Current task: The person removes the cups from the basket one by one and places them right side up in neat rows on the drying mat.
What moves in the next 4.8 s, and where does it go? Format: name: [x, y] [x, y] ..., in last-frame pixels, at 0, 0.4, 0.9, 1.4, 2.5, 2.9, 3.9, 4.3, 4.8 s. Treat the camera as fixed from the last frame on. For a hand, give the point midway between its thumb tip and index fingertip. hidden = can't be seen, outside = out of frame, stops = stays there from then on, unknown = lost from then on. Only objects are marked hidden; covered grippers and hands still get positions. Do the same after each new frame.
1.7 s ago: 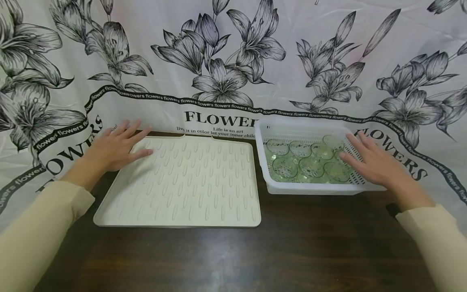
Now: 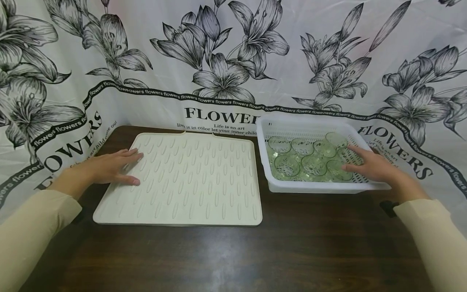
green glass cup: [348, 156] [348, 156] [348, 156] [347, 157] [349, 155] [346, 143] [308, 133] [278, 148] [250, 175]
right hand: [341, 155] [342, 156] [342, 155] [343, 155] [350, 151] [350, 139] [307, 132] [277, 146] [247, 175]

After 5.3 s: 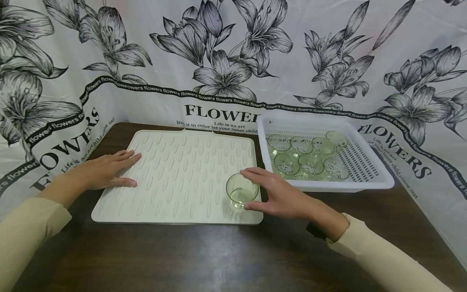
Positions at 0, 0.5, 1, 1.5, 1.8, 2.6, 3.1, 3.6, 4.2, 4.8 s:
green glass cup: [335, 170] [335, 170] [335, 170] [335, 170] [335, 170] [335, 170] [335, 170] [335, 167] [342, 150] [316, 130]
right hand: [236, 190] [236, 193] [242, 200] [286, 179] [313, 162] [329, 163] [328, 165] [330, 168] [341, 146] [313, 126]

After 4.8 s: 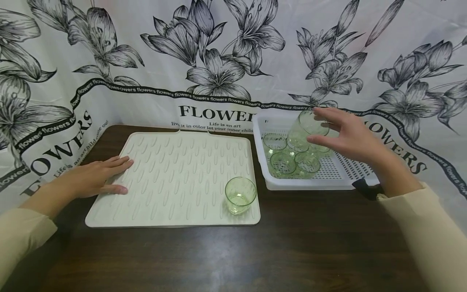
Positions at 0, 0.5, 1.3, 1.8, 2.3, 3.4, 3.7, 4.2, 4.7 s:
green glass cup: [309, 128] [270, 131] [242, 145] [235, 152] [234, 158] [238, 159] stops
right hand: [308, 124] [267, 126] [233, 139] [226, 148] [226, 155] [278, 124] [309, 120] [329, 121] [330, 127]

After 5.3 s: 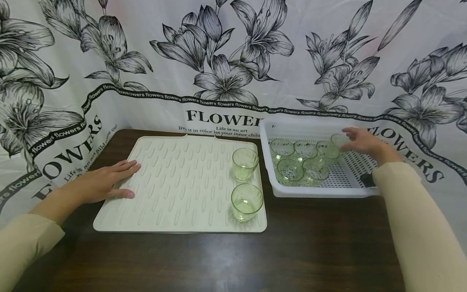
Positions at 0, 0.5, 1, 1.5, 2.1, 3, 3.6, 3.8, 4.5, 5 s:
green glass cup: [339, 144] [340, 144] [342, 142] [344, 132] [313, 119] [266, 119] [248, 126] [247, 129] [242, 137] [239, 140]
right hand: [338, 139] [339, 140] [344, 139] [346, 124] [311, 114] [263, 112] [243, 118] [242, 121] [235, 130] [229, 134]

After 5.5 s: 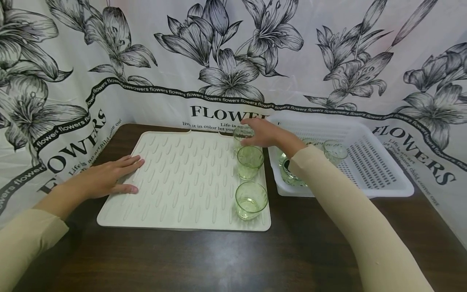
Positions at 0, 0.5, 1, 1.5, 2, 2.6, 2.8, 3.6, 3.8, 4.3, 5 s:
green glass cup: [334, 152] [334, 152] [334, 152] [334, 152] [334, 152] [334, 148] [335, 148] [334, 132] [328, 128] [308, 127] [254, 145]
right hand: [236, 132] [265, 111] [311, 126] [328, 141] [329, 148] [328, 147] [329, 148] [330, 127] [325, 123] [305, 120] [246, 145]

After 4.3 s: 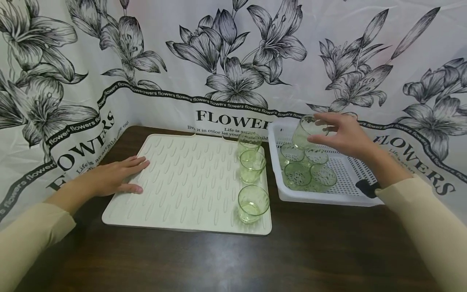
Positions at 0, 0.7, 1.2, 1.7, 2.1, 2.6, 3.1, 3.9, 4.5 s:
green glass cup: [310, 133] [257, 149] [219, 185] [213, 204] [210, 205] [214, 204] stops
right hand: [308, 127] [251, 148] [212, 183] [204, 203] [201, 204] [211, 192] [275, 158] [321, 170] [317, 173]

